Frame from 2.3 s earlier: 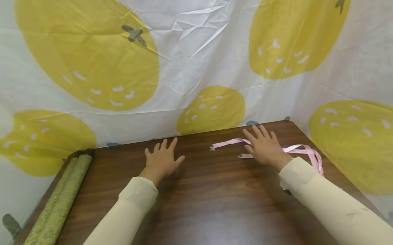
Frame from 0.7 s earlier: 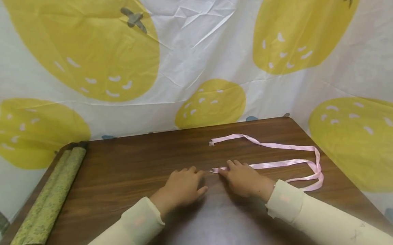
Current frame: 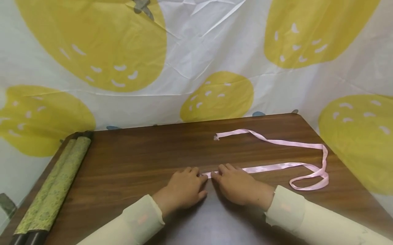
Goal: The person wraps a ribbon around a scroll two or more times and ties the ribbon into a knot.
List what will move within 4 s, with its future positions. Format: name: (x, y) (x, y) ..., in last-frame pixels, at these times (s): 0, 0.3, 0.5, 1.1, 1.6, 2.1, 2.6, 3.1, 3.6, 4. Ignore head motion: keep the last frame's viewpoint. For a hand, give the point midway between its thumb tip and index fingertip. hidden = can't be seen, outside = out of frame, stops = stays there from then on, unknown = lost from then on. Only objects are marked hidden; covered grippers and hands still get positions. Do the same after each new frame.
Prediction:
pink satin ribbon: (301, 164) (300, 166) (301, 167) (299, 173) (295, 174) (278, 179) (256, 182) (258, 180) (255, 180) (253, 181)
left hand: (204, 179) (198, 181) (191, 182) (202, 185) (192, 188) (170, 190) (152, 188) (136, 186) (131, 182) (159, 181)
right hand: (211, 175) (217, 176) (219, 178) (209, 182) (216, 182) (228, 183) (256, 176) (282, 170) (281, 164) (244, 139)

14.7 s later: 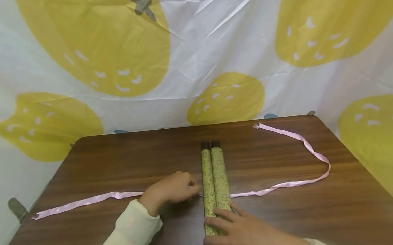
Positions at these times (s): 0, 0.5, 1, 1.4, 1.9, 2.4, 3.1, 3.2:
left hand: (193, 187) (191, 186) (203, 174) (209, 175) (211, 171) (212, 169) (210, 167) unknown
right hand: (208, 240) (207, 240) (207, 241) (207, 239) (207, 241) (207, 242) (235, 198) unknown

